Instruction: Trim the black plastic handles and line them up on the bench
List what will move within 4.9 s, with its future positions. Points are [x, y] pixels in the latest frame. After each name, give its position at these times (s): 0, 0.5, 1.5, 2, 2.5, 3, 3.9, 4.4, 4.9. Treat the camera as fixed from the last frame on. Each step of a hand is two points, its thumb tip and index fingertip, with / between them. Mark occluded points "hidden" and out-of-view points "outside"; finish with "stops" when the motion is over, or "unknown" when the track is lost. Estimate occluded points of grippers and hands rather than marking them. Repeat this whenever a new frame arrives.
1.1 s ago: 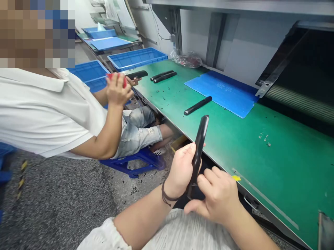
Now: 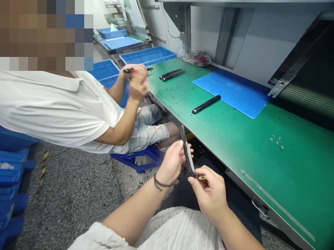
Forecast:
yellow utility knife: [204, 178] [215, 189] [236, 184] [234, 174] [246, 176] [233, 184] [217, 191] [205, 184] [215, 173]
black plastic handle: [188, 163] [189, 181] [202, 178] [199, 195] [199, 197] [199, 190] [188, 161] [178, 152] [185, 167]
right hand: [192, 177]/[193, 180] [194, 209]/[203, 189] [199, 187]/[210, 185] [210, 184]/[221, 178] [209, 180]/[221, 180] [200, 194]/[210, 186] [180, 205]/[198, 201] [196, 185]/[197, 182] [200, 177]/[202, 167]

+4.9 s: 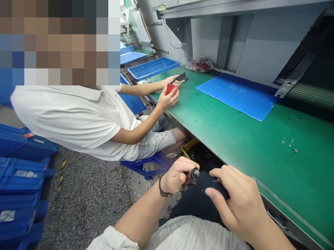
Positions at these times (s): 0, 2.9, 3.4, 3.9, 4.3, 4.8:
yellow utility knife: [224, 181] outside [284, 203] [217, 206] [220, 231] [260, 169]
black plastic handle: [194, 175] [217, 121] stops
black plastic handle: hidden outside [256, 187] [180, 158] [193, 161] [206, 175]
left hand: [183, 174]/[188, 185] [242, 147]/[247, 138] [253, 174]/[267, 190] [176, 143]/[185, 145] [188, 146]/[200, 148] [204, 172]/[209, 155]
right hand: [209, 187]/[211, 175] outside [262, 187]/[257, 183] [201, 192]/[202, 180] [209, 200]/[203, 202] [242, 162]/[235, 160]

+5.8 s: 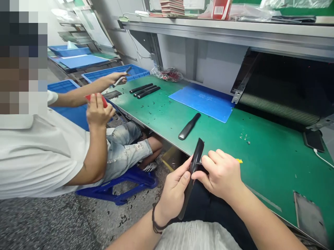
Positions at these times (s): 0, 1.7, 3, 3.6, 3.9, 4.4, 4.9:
yellow utility knife: [223, 162] [205, 190] [192, 193] [207, 186] [216, 183] [210, 178] [218, 174]
black plastic handle: [192, 176] [176, 162] [176, 194] [181, 197] [185, 191] [181, 199] [182, 202]
left hand: [189, 173]/[192, 157] [173, 150]/[177, 143] [172, 183]/[177, 192] [177, 185]/[178, 193] [179, 178]/[181, 192] [183, 174]/[188, 193] [185, 173]/[188, 197]
right hand: [194, 170]/[208, 170] [171, 203]/[188, 200] [186, 200]/[182, 197] [176, 215]/[196, 204] [181, 204]/[194, 191] [192, 186]/[197, 182] [188, 185]/[201, 183]

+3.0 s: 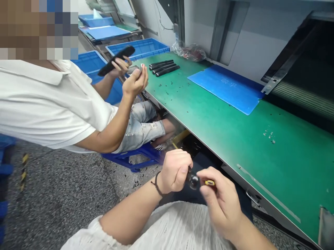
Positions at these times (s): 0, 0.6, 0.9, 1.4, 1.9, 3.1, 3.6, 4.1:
yellow utility knife: [209, 183] [226, 179] [237, 178] [230, 171] [240, 169] [213, 190] [209, 184] [199, 159]
black plastic handle: [192, 179] [197, 183] [200, 178] [194, 184] [196, 188] [187, 162] [174, 156] [166, 151]
left hand: [189, 167]/[191, 177] [194, 170]/[192, 177] [196, 164]/[195, 178] [200, 161]/[201, 179] [202, 160]/[201, 184] [183, 127]/[187, 148] [162, 129]/[170, 138] [153, 131]/[160, 137]
right hand: [203, 188]/[199, 184] [192, 200]/[211, 193] [198, 190]/[210, 180] [209, 175]/[214, 172] [205, 173]/[217, 174] [177, 207]/[196, 198] [178, 190]/[192, 190] [193, 158]/[194, 156]

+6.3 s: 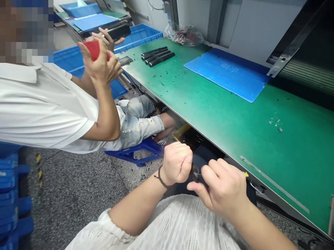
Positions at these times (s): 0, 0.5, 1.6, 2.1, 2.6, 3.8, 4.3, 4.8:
yellow utility knife: [225, 175] [236, 175] [240, 171] [212, 176] [228, 179] [265, 141] outside hidden
black plastic handle: [194, 172] [198, 166] [202, 163] [197, 177] [195, 172] [214, 141] [185, 90] [185, 90]
left hand: [192, 158]/[188, 167] [199, 152]/[189, 168] [203, 150]/[193, 166] [198, 161]/[194, 170] [194, 157]/[193, 168] unknown
right hand: [189, 185]/[209, 185] [192, 179]/[209, 180] [202, 174]/[215, 176] [202, 194]/[214, 187] [207, 185]/[217, 196] [247, 130]/[247, 133] outside outside

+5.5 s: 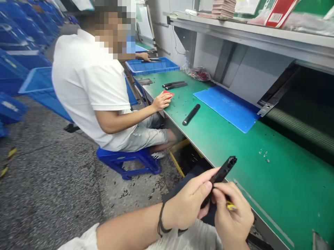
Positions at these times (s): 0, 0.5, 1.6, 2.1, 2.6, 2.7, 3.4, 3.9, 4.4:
yellow utility knife: [230, 206] [197, 216] [208, 182] [247, 167] [242, 172] [238, 173] [220, 180] [211, 191] [190, 178]
black plastic handle: [213, 185] [177, 160] [187, 163] [198, 179] [201, 181] [202, 181] [198, 167] [188, 162] [169, 157]
left hand: [211, 181]/[222, 173] [174, 144]/[181, 148] [186, 156]/[192, 145] [199, 172]/[206, 164] unknown
right hand: [221, 192]/[218, 190] [183, 204]/[186, 196] [202, 177]/[201, 169] [212, 170]/[226, 168] [209, 173]/[226, 177] [207, 175]/[222, 178] [189, 190]/[203, 188] [174, 203]/[193, 200] [182, 184]/[185, 175]

